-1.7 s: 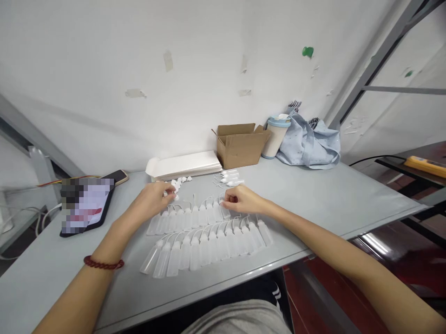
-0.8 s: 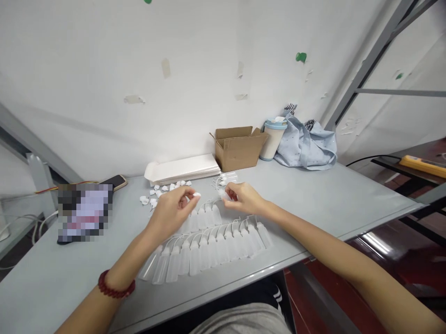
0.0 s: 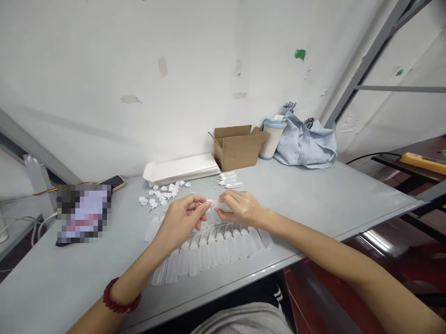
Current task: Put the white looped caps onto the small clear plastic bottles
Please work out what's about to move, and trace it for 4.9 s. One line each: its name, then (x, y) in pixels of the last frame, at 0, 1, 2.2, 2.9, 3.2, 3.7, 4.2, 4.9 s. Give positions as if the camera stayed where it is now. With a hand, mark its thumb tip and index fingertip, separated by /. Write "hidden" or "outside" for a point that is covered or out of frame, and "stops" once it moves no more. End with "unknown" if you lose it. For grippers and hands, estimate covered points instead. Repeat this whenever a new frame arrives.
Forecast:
left hand: (212, 202)/(209, 207) (210, 203)/(209, 203) (211, 204)/(217, 208) (213, 205)/(217, 214) (214, 204)/(217, 211) (213, 207)/(215, 217) (213, 202)/(211, 219) (212, 207)/(207, 224)
right hand: (218, 206)/(222, 207) (218, 209)/(221, 206) (218, 198)/(219, 206) (220, 207)/(218, 205) (220, 201)/(218, 206) (220, 200)/(220, 208) (221, 196)/(219, 201) (217, 204)/(215, 209)

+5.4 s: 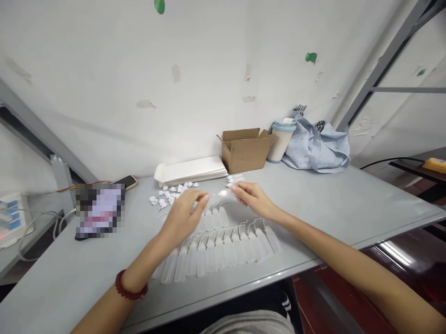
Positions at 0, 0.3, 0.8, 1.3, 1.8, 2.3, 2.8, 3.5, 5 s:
small clear plastic bottle: (231, 191) (242, 179) stops
white looped cap: (223, 193) (232, 178) stops
small clear plastic bottle: (224, 217) (224, 217) (224, 217) (224, 217) (225, 219) (226, 212) (225, 192) (227, 208) (230, 210)
white looped cap: hidden hidden (174, 199) (174, 203) (178, 202) (190, 200) (209, 204) (216, 208) (220, 210)
left hand: (206, 197)/(209, 200) (176, 192)/(178, 187) (172, 201)/(175, 198) (172, 202)/(175, 201) (176, 203)/(176, 206) (190, 202)/(188, 206) (212, 205)/(211, 208) (219, 205)/(214, 218) (222, 211)/(226, 217)
right hand: (233, 187)/(238, 199) (239, 178)/(238, 177) (242, 178)/(235, 174) (236, 185)/(231, 185) (228, 214)/(223, 219) (226, 213)/(225, 213) (230, 198)/(232, 198) (227, 213)/(227, 209) (228, 211)/(231, 208)

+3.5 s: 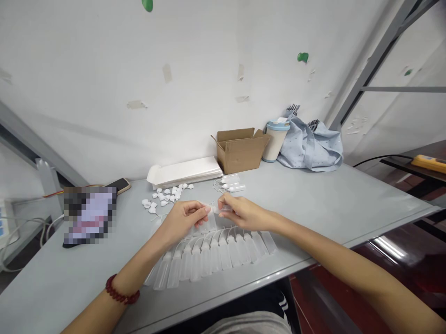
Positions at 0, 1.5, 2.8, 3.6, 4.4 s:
left hand: (213, 207)/(208, 220) (216, 213)/(220, 219) (214, 214)/(213, 220) (215, 216)/(213, 226) (215, 218)/(212, 225)
right hand: (222, 214)/(221, 211) (222, 213)/(225, 209) (224, 200)/(222, 205) (222, 201)/(226, 212) (219, 201)/(236, 209)

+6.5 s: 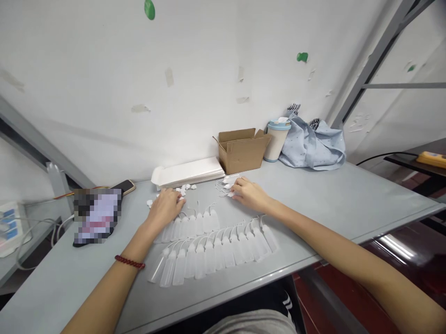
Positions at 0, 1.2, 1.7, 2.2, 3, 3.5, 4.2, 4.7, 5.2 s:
small clear plastic bottle: (215, 220) (217, 216) (222, 213) (221, 214) (220, 209) (221, 212) (223, 211) (222, 213) (226, 212)
white looped cap: (181, 198) (198, 201) (208, 202) (211, 206) (212, 206) (214, 210) (214, 211) (215, 213) (218, 213)
left hand: (183, 199)/(182, 201) (201, 201)/(201, 202) (211, 203)/(214, 202) (213, 206)/(219, 210) (214, 208)/(215, 218) (214, 210)/(216, 215) (216, 211)/(212, 228) stops
right hand: (235, 196)/(232, 193) (222, 213)/(220, 212) (226, 216)/(225, 220) (228, 217)/(226, 220) (224, 215)/(228, 213) (224, 215)/(230, 212) (221, 212)/(223, 213) (220, 217)/(219, 213) (222, 205)/(235, 218)

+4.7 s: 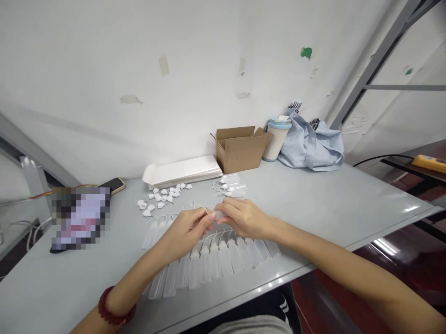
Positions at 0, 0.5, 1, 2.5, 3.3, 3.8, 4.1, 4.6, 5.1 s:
small clear plastic bottle: (220, 215) (224, 216) (221, 214) (249, 197) stops
white looped cap: (212, 215) (215, 216) (213, 214) (224, 195) (224, 195) (224, 195) (224, 195) (224, 195) hidden
small clear plastic bottle: hidden hidden hidden (204, 228) (215, 211) (218, 201) (214, 209) (216, 210) (219, 208)
white looped cap: hidden hidden hidden (170, 202) (190, 203) (200, 204) (202, 201) (207, 208) (208, 207)
left hand: (214, 213)/(209, 233) (215, 217)/(209, 230) (213, 211)/(209, 234) (167, 203)/(172, 201) (194, 205)/(193, 210) (201, 202)/(206, 203) (201, 200)/(207, 198) (208, 208)/(211, 209) (208, 208)/(213, 211)
right hand: (217, 221)/(216, 216) (220, 208)/(233, 221) (219, 216)/(221, 221) (210, 232)/(200, 227) (215, 217)/(216, 213) (221, 197)/(222, 197) (217, 205)/(219, 207) (220, 211)/(217, 207) (223, 202)/(222, 203)

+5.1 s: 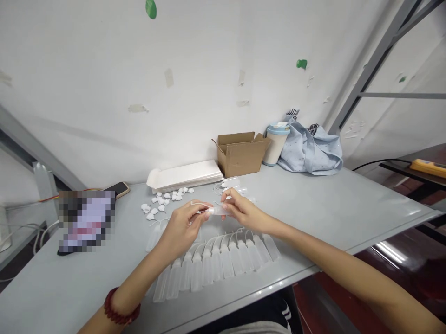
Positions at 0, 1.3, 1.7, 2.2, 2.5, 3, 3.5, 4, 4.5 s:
small clear plastic bottle: (220, 211) (223, 214) (224, 215) (222, 211) (222, 213) (222, 213) (223, 217) (224, 218) (236, 197)
white looped cap: (210, 211) (216, 214) (216, 215) (212, 213) (212, 216) (213, 215) (213, 220) (216, 220) (228, 199)
left hand: (210, 211)/(215, 214) (217, 217)/(222, 217) (216, 218)/(219, 222) (213, 214)/(214, 222) (214, 213)/(212, 231) (215, 217)/(215, 222) (217, 219)/(205, 238) (216, 224)/(212, 231) (187, 199)/(186, 195)
right hand: (224, 206)/(224, 206) (221, 209)/(224, 214) (221, 209)/(227, 211) (219, 213)/(223, 209) (218, 218)/(222, 212) (220, 208)/(225, 214) (217, 218)/(221, 221) (219, 214)/(237, 220) (228, 195)/(224, 191)

